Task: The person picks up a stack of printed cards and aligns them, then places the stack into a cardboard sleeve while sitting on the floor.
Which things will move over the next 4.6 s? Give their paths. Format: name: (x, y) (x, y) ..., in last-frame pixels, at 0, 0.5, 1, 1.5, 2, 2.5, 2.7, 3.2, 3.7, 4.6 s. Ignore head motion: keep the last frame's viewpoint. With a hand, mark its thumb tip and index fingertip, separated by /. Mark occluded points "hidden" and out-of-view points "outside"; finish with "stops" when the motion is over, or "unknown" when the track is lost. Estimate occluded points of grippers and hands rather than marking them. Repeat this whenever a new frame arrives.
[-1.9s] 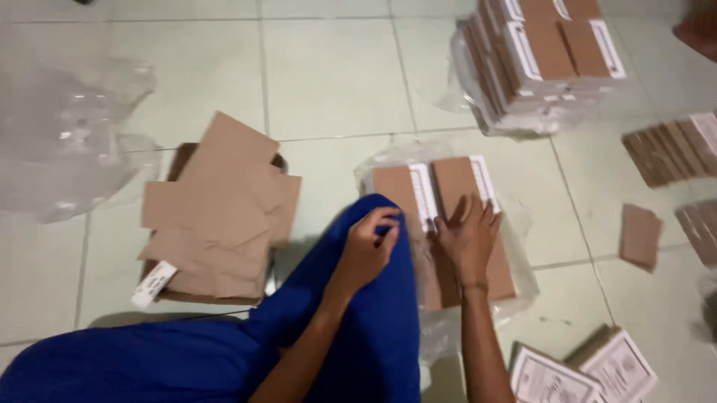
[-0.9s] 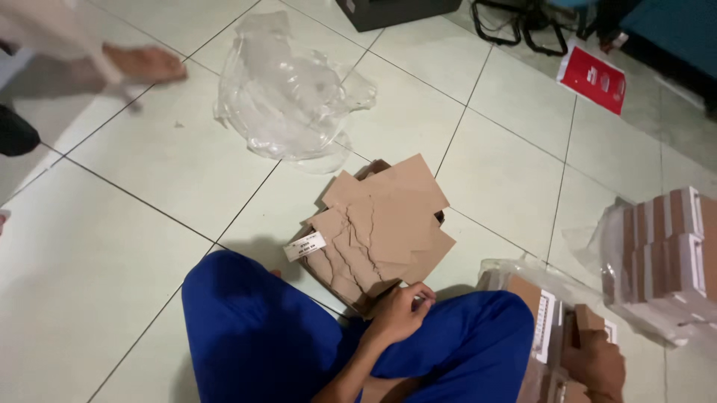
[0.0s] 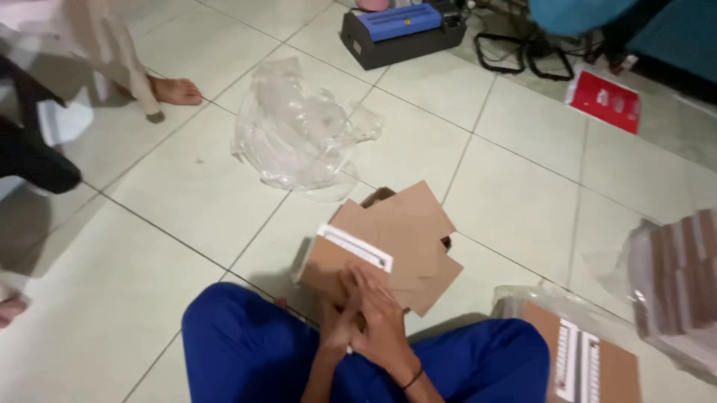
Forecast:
white printed card stack: (347, 263) (386, 286) (372, 288) (364, 286) (377, 293) (366, 294) (364, 293) (363, 292) (357, 286) (357, 285)
brown cover sheet: hidden hidden (386, 277) (384, 279) (411, 299) (407, 299) (405, 299) (404, 299) (403, 291) (402, 283)
brown cover sheet: (338, 272) (375, 286) hidden hidden hidden hidden hidden hidden hidden hidden
left hand: (363, 296)/(359, 296) (378, 286)/(370, 275) (385, 296)/(381, 302) (354, 279)/(355, 277) (367, 285)/(367, 280) (360, 280)/(356, 279) (358, 280)/(353, 278) (356, 278)/(351, 277) (351, 277)/(344, 272) (350, 276)/(341, 269)
right hand: (355, 317)/(351, 281) (394, 292)/(390, 289) (376, 322)/(378, 310) (368, 310)/(391, 276) (406, 293)/(407, 305) (417, 284)/(428, 309) (418, 285)/(427, 308) (418, 284)/(423, 306) (401, 285)/(406, 304) (408, 284)/(400, 293)

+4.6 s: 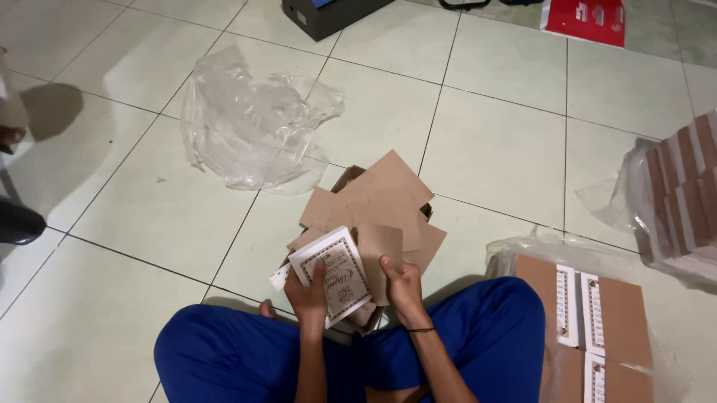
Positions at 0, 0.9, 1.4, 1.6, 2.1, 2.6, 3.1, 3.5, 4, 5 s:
white printed card stack: (330, 275) (328, 273) (329, 273) (328, 273) (327, 274) (326, 274) (322, 272) (321, 272) (321, 270) (309, 265)
brown cover sheet: (380, 262) (382, 260) (380, 256) (380, 256) (385, 254) (385, 255) (393, 252) (388, 251) (390, 248) (397, 246)
left hand: (323, 267)/(314, 262) (320, 270)/(309, 262) (321, 268)/(310, 261) (321, 266)/(312, 262) (318, 265)/(309, 259) (317, 266)/(310, 260) (311, 266)/(305, 264) (309, 266)/(304, 267) (307, 268)/(302, 266) (296, 267)/(285, 267)
right hand: (385, 262)/(379, 272) (375, 262)/(379, 273) (387, 263)/(389, 284) (387, 263)/(390, 285) (389, 262)/(386, 276) (385, 257)/(381, 269) (397, 257)/(391, 265) (379, 268)/(383, 291) (389, 266)/(393, 290) (386, 248)/(395, 259)

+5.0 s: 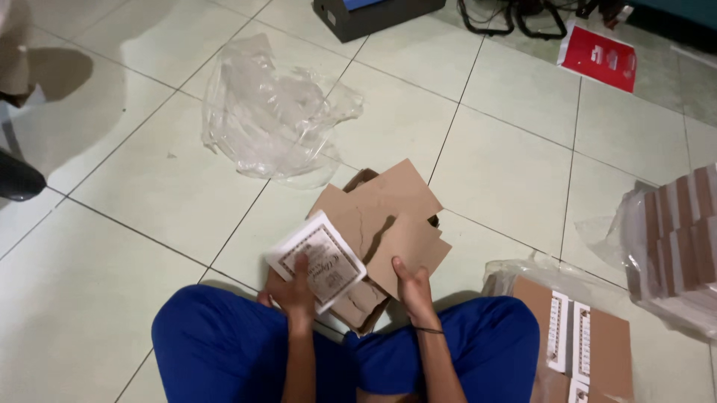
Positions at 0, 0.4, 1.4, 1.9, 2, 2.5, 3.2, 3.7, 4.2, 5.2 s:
white printed card stack: (317, 261) (297, 261) (369, 283) (353, 270) (356, 276) (355, 281) (348, 281) (347, 281) (346, 279) (336, 272)
brown cover sheet: (403, 254) (396, 245) (397, 215) stops
brown cover sheet: hidden hidden (385, 280) (371, 262) (384, 268) (401, 283) (396, 283) (395, 283) (399, 281) (392, 266)
left hand: (304, 261)/(292, 260) (281, 263)/(272, 264) (361, 274)/(356, 264) (344, 261)/(348, 266) (350, 262)/(348, 262) (359, 271)/(345, 256) (346, 266)/(339, 265) (345, 266)/(339, 266) (342, 265)/(335, 265) (330, 265)/(321, 259)
right hand: (396, 254)/(402, 266) (401, 262)/(399, 272) (384, 287)/(398, 273) (357, 296)/(385, 248) (371, 294)/(382, 257) (412, 263)/(410, 283) (408, 261)/(395, 271) (407, 263)/(397, 274) (403, 259)/(395, 272) (400, 272)/(393, 280)

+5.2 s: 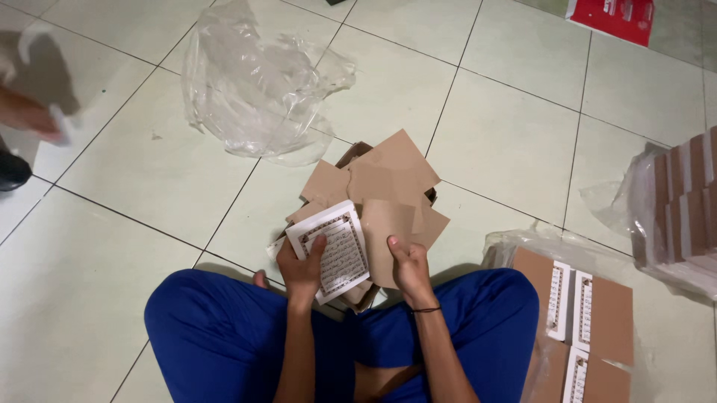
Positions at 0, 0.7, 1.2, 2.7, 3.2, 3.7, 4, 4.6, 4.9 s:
white printed card stack: (329, 251) (329, 251) (327, 250) (321, 248) (315, 243) (316, 244) (322, 244) (323, 244) (307, 240)
brown cover sheet: (388, 242) (389, 243) (394, 242) (392, 237) (373, 217) (374, 216) (371, 208) (381, 207) (392, 200)
left hand: (322, 244)/(314, 238) (322, 244)/(315, 241) (319, 244)/(311, 242) (309, 244)/(300, 239) (300, 244)/(292, 242) (304, 242)/(293, 241) (309, 243)/(299, 239) (305, 242)/(295, 237) (290, 243)/(279, 241)
right hand: (397, 248)/(389, 256) (396, 245)/(391, 254) (397, 241)/(392, 250) (394, 243)/(388, 249) (393, 252)/(395, 258) (371, 250)/(378, 259) (378, 245)/(378, 243) (387, 243)/(386, 247) (400, 240)/(399, 244)

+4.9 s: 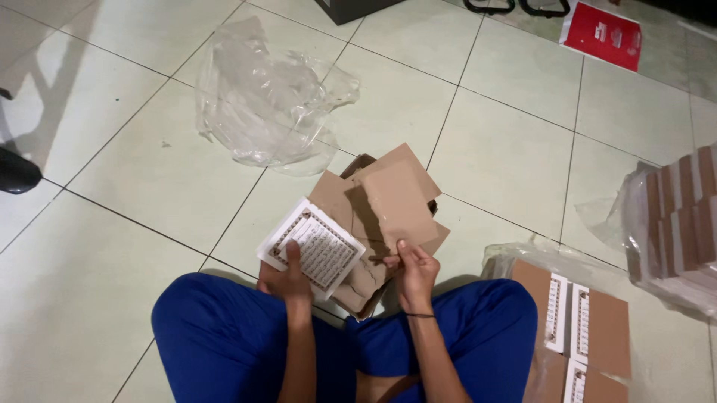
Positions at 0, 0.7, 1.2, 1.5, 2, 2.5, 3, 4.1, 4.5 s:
white printed card stack: (311, 247) (292, 249) (323, 252) (338, 253) (337, 258) (362, 249) (350, 246) (366, 269) (368, 275)
brown cover sheet: (399, 206) (361, 228) (358, 212) stops
left hand: (296, 249)/(285, 247) (270, 250)/(269, 258) (301, 247)/(299, 249) (329, 247)/(321, 241) (335, 252)/(322, 243) (360, 254)/(343, 240) (361, 256)/(348, 257) (337, 248)/(331, 245) (344, 253)/(330, 245)
right hand: (402, 249)/(401, 253) (362, 266)/(372, 293) (357, 267)/(355, 263) (361, 265)/(364, 263) (367, 268)/(371, 277) (378, 263)/(383, 272) (362, 275)/(364, 258) (382, 261)/(378, 262) (383, 260)/(382, 267)

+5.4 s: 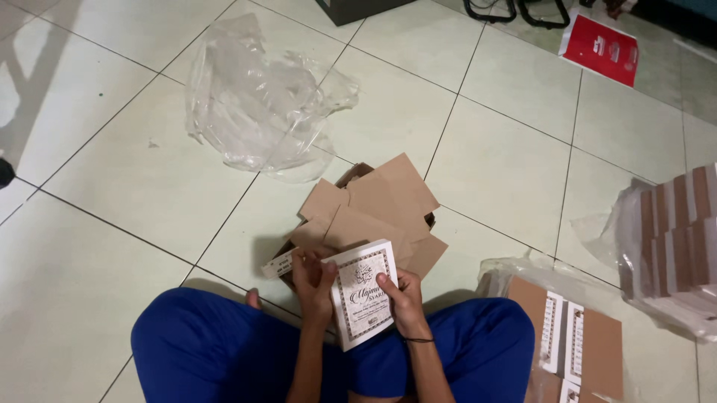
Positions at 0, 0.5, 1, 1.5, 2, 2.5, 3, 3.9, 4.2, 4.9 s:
white printed card stack: (362, 293) (366, 291) (364, 290) (368, 290) (396, 262) (389, 266) (379, 264) (463, 288) outside outside
left hand: (333, 269)/(316, 263) (323, 263)/(315, 256) (323, 265)/(312, 244) (329, 264)/(326, 258) (375, 273)/(364, 265) (363, 271)/(357, 265) (372, 275)/(364, 271) (406, 290)/(402, 265) outside outside
right hand: (380, 282)/(373, 284) (383, 278)/(380, 284) (382, 279)/(380, 285) (387, 278)/(385, 284) (417, 262)/(410, 267) (408, 262)/(406, 266) (390, 275)/(393, 269) (468, 312)/(486, 297) outside outside

